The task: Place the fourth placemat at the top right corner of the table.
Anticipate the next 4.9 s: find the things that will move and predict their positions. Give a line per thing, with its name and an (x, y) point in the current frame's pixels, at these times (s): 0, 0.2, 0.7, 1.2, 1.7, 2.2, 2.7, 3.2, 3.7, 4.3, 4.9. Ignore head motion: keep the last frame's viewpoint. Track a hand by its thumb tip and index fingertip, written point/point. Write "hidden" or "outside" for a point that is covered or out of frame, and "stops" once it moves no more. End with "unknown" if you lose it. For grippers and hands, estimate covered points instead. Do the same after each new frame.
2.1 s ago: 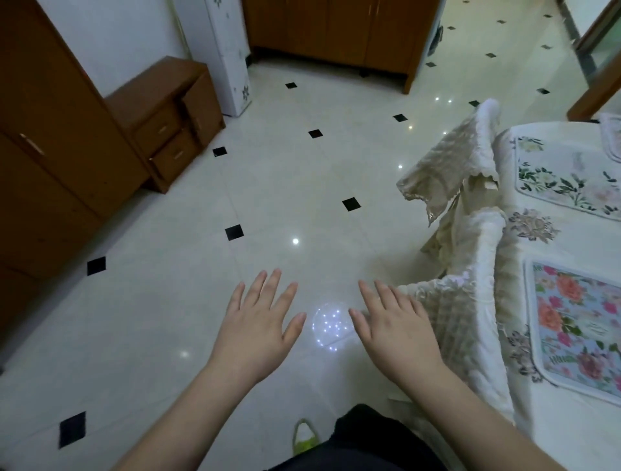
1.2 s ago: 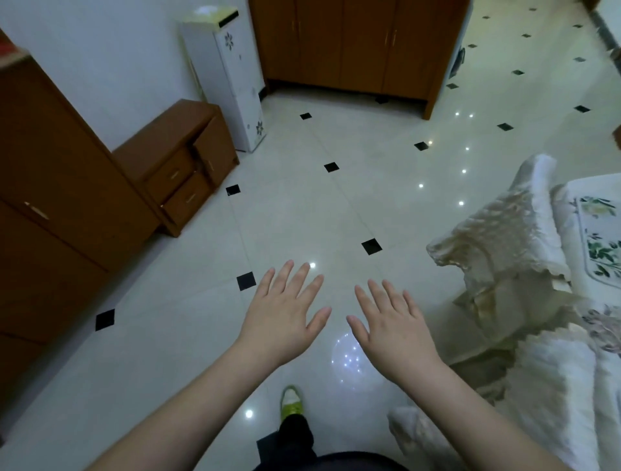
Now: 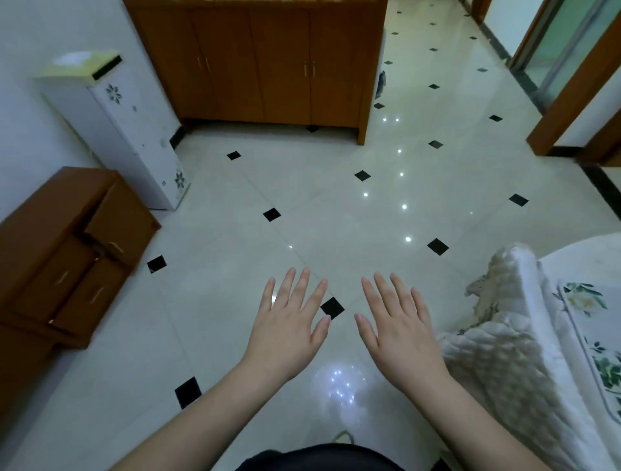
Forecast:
left hand: (322, 317)/(314, 288) (334, 280)/(327, 257) (337, 193)/(335, 179) (396, 150)/(401, 142) (461, 115)/(462, 111) (469, 84)/(472, 82) (512, 72)/(521, 74) (583, 76)/(594, 80) outside outside outside
right hand: (362, 312)/(370, 285) (366, 278)/(374, 253) (359, 198)/(370, 182) (411, 166)/(425, 160) (476, 133)/(488, 132) (484, 100)/(493, 102) (526, 101)/(539, 106) (591, 108)/(605, 116) outside outside outside

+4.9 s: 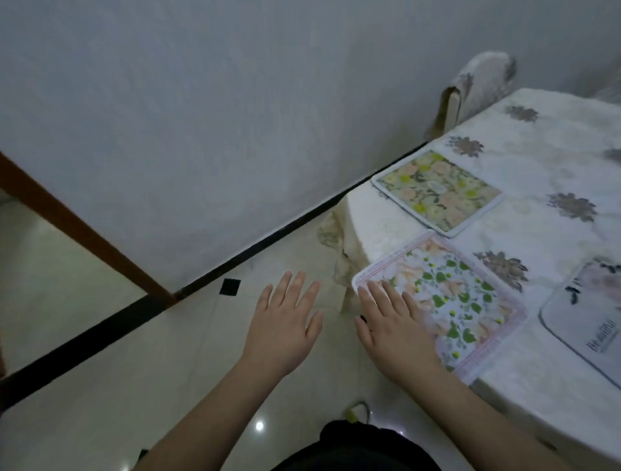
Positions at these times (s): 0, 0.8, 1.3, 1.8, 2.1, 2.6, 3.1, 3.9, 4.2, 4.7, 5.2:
placemat with peach flowers, green leaves and lettered border: (444, 299) (444, 299) (444, 299) (444, 299) (434, 300) (438, 303) (435, 317) (399, 292) (340, 256) (250, 206) (254, 171)
left hand: (318, 313)/(312, 291) (431, 267)/(436, 256) (407, 273)/(412, 267) (405, 276)/(419, 260) (407, 269)/(418, 257) (406, 269)/(412, 243) (397, 279)/(403, 252) (358, 253)/(363, 226) (298, 224)/(303, 196) (207, 183)/(210, 156) (207, 150)/(206, 127)
right hand: (360, 316)/(368, 298) (457, 294)/(465, 294) (452, 304)/(475, 304) (459, 325)/(496, 333) (468, 337)/(508, 342) (488, 342)/(524, 354) (480, 358)/(517, 355) (450, 323)/(486, 312) (386, 282)/(421, 267) (296, 218)/(327, 193) (301, 178)/(328, 155)

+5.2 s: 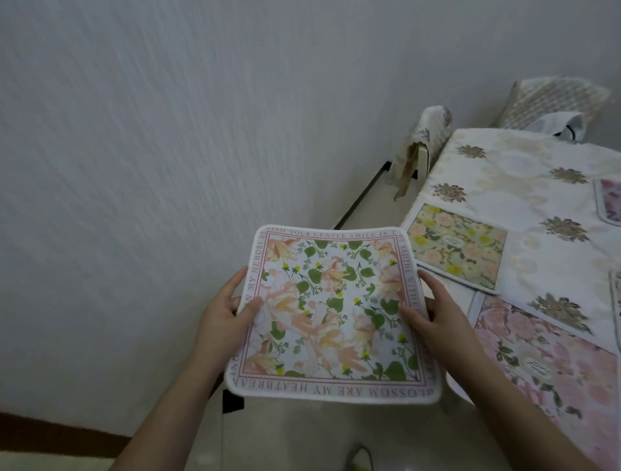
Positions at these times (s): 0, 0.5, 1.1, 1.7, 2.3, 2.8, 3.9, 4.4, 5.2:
placemat with peach flowers, green leaves and lettered border: (333, 308) (350, 243) (307, 197) (324, 170) (361, 136) (377, 122) (432, 107) (470, 114) (483, 148)
left hand: (260, 296)/(248, 265) (290, 231)/(278, 206) (260, 186)/(254, 166) (285, 156)/(282, 139) (326, 123)/(326, 108) (349, 108)/(349, 96) (416, 89)/(422, 80) (462, 94)/(471, 89) (495, 131)/(501, 133)
right hand: (399, 304)/(415, 267) (404, 235)/(416, 207) (349, 191)/(362, 170) (362, 168)/(377, 150) (395, 137)/(409, 123) (407, 121)/(423, 110) (455, 111)/(475, 107) (488, 119)/(512, 119) (477, 155)/(488, 160)

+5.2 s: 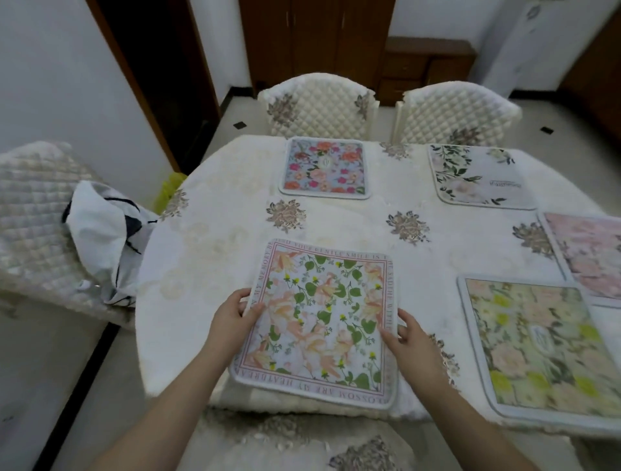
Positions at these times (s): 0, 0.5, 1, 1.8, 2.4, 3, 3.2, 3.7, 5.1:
left hand: (263, 301)/(257, 289) (257, 314)/(259, 321) (259, 322)/(260, 307) (305, 284)/(308, 270) (309, 290)/(298, 264) (282, 288)/(273, 266) (314, 308)/(311, 285) (306, 320)/(304, 294) (311, 335)/(305, 310)
right hand: (382, 327)/(389, 307) (380, 332)/(377, 325) (383, 336)/(383, 321) (324, 289)/(325, 268) (331, 288)/(340, 269) (364, 292)/(373, 275) (320, 310)/(322, 289) (324, 315)/(329, 293) (310, 349)/(313, 323)

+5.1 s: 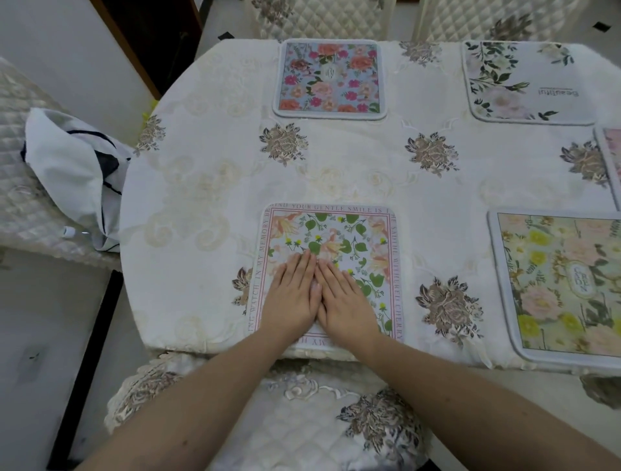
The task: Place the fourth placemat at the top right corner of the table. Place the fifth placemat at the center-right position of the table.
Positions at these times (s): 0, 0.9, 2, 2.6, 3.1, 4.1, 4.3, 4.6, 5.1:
left hand: (317, 283)/(309, 254) (285, 330)/(285, 279) (391, 320)/(367, 284) outside/(602, 364) outside outside outside outside outside
right hand: (317, 297)/(319, 268) (355, 325)/(357, 284) (469, 357)/(486, 331) outside outside outside outside outside outside

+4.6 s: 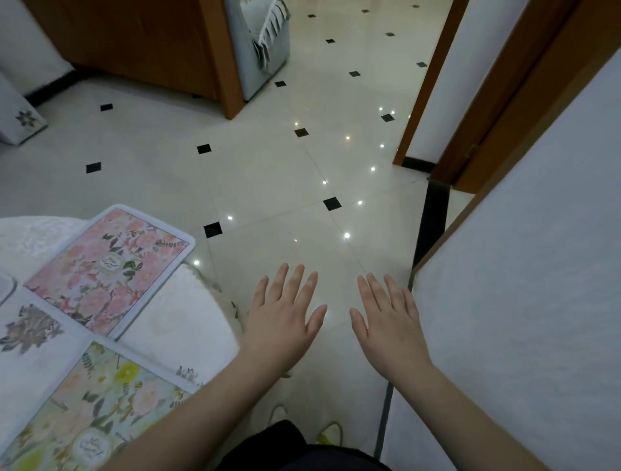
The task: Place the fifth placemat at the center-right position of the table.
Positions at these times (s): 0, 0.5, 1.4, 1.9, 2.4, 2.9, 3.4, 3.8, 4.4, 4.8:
left hand: (323, 300)/(310, 274) (293, 214)/(281, 201) (246, 115)/(230, 112) (181, 126)/(161, 130) (100, 147)/(90, 165) (70, 206)/(41, 220) (73, 219)/(49, 242) (107, 248)/(90, 271) (139, 262)/(125, 285) (136, 266)/(121, 289)
right hand: (355, 307)/(361, 275) (329, 212)/(332, 190) (270, 115)/(267, 107) (199, 107)/(191, 104) (121, 139)/(116, 136) (62, 190)/(47, 193) (64, 209)/(49, 223) (94, 249)/(77, 268) (121, 265)/(104, 284) (98, 248)/(75, 268)

